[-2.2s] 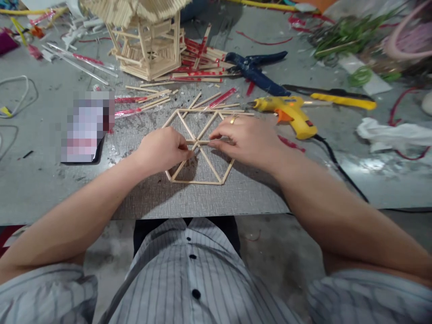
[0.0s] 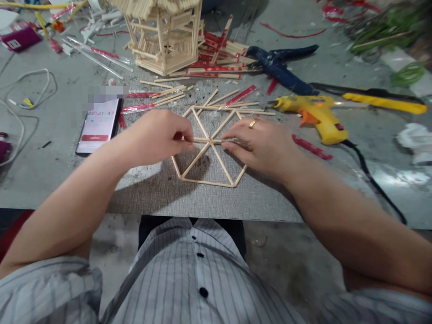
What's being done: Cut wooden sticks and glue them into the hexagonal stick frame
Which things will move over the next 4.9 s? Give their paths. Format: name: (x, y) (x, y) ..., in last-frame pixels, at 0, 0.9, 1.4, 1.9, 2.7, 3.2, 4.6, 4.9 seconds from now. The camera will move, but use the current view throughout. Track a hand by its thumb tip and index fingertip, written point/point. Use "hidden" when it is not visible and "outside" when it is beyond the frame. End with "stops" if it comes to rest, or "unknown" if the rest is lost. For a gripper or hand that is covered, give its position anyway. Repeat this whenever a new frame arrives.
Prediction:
left hand: (190, 145)/(188, 148) (180, 170)/(180, 172) (180, 169)/(181, 172) (180, 169)/(180, 172) (179, 165)/(180, 167) (201, 157)/(187, 157) stops
right hand: (221, 144)/(215, 144) (191, 166)/(193, 169) (191, 166)/(193, 170) (192, 166)/(193, 169) (217, 140)/(213, 144) (219, 138)/(220, 142) (305, 126)/(322, 128) (312, 116)/(324, 118)

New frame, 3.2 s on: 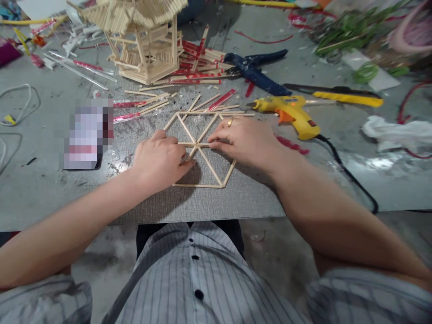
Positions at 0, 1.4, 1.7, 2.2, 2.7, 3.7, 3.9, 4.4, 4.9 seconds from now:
yellow hot glue gun: (290, 112) (290, 112) (289, 107) (314, 74) (291, 92) (247, 128) stops
right hand: (205, 143)/(206, 146) (282, 126)/(297, 126) (288, 117)/(299, 117) (314, 83)/(307, 95) (258, 127)/(260, 115) (232, 150)/(230, 145) stops

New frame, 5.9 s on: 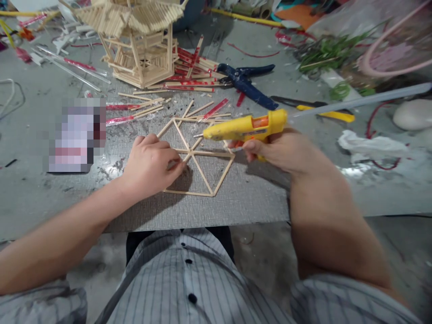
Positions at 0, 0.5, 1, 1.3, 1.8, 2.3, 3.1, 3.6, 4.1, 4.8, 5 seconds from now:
yellow hot glue gun: (252, 128) (272, 106) (246, 121) (246, 122) (246, 123) (246, 123) (297, 117) (284, 132) (288, 131) stops
left hand: (180, 160)/(173, 165) (177, 171)/(171, 172) (175, 170)/(172, 171) (174, 169)/(173, 173) (176, 169)/(174, 168) (157, 183)/(165, 186) (137, 159)/(147, 157) (139, 153)/(145, 147) (161, 183)/(164, 178) stops
right hand: (238, 145)/(240, 147) (277, 111)/(257, 116) (250, 126)/(233, 139) (246, 128)/(232, 143) (247, 129)/(232, 143) (247, 130)/(232, 143) (297, 102)/(287, 128) (272, 124)/(280, 120) (169, 183)/(169, 180) (166, 184)/(169, 183) (166, 182)/(169, 183)

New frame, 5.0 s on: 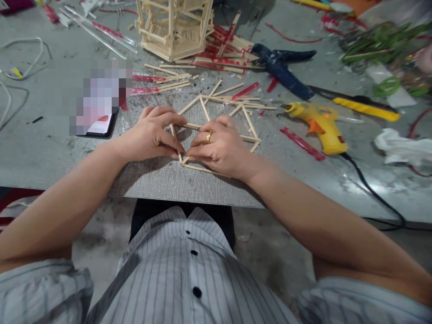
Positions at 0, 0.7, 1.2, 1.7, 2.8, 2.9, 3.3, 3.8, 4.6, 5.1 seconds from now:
left hand: (181, 155)/(180, 152) (192, 152)/(179, 151) (205, 145)/(190, 143) (199, 137)/(192, 141) (202, 146)/(191, 145) (199, 148)/(190, 146) (184, 149)/(188, 148) (184, 147)/(188, 153) (163, 141)/(164, 144) (147, 126)/(166, 127)
right hand: (185, 156)/(186, 159) (221, 122)/(217, 124) (217, 133)/(222, 134) (214, 132)/(220, 135) (217, 130)/(218, 135) (216, 130)/(217, 136) (216, 129)/(215, 135) (217, 129)/(218, 138) (215, 131)/(213, 138) (215, 133)/(213, 140)

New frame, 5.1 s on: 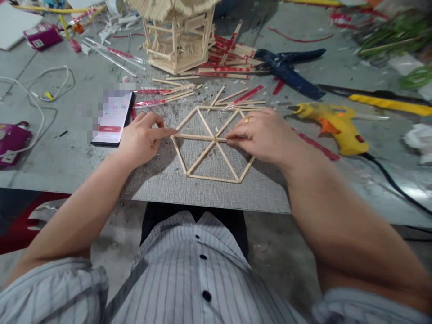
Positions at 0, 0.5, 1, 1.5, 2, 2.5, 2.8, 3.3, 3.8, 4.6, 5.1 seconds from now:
left hand: (156, 134)/(174, 134) (160, 136)/(175, 134) (182, 159)/(186, 160) (185, 167)/(188, 164) (189, 155)/(187, 157) (199, 151)/(195, 153) (199, 150)/(196, 154) (185, 115)/(180, 123) (173, 112)/(172, 118) (185, 133)/(199, 136) (173, 113)/(179, 115)
right hand: (220, 138)/(219, 145) (220, 139)/(219, 145) (218, 140)/(213, 141) (220, 136)/(216, 139) (221, 138)/(218, 139) (219, 137)/(215, 139) (219, 137)/(214, 138) (219, 137)/(216, 142) (216, 140)/(216, 141) (224, 134)/(215, 135) (219, 144)/(217, 146)

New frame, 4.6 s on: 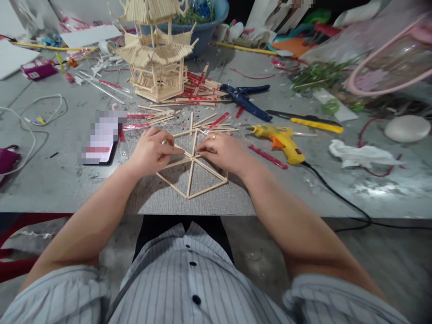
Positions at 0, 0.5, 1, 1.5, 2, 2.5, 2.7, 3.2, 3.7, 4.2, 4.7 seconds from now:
left hand: (168, 152)/(181, 154) (157, 136)/(163, 137) (146, 132)/(152, 130) (145, 131)/(149, 131) (152, 135)/(158, 131) (155, 137)/(160, 134) (154, 137)/(160, 135) (155, 138)/(159, 136) (164, 144)/(165, 144) (155, 135)/(156, 137) (152, 132)/(153, 135)
right hand: (200, 152)/(194, 153) (197, 160)/(197, 162) (203, 153)/(196, 151) (206, 150)/(198, 149) (205, 145)/(197, 144) (207, 133)/(203, 122) (227, 120)/(241, 100) (215, 136)/(209, 134) (210, 141)/(207, 141) stops

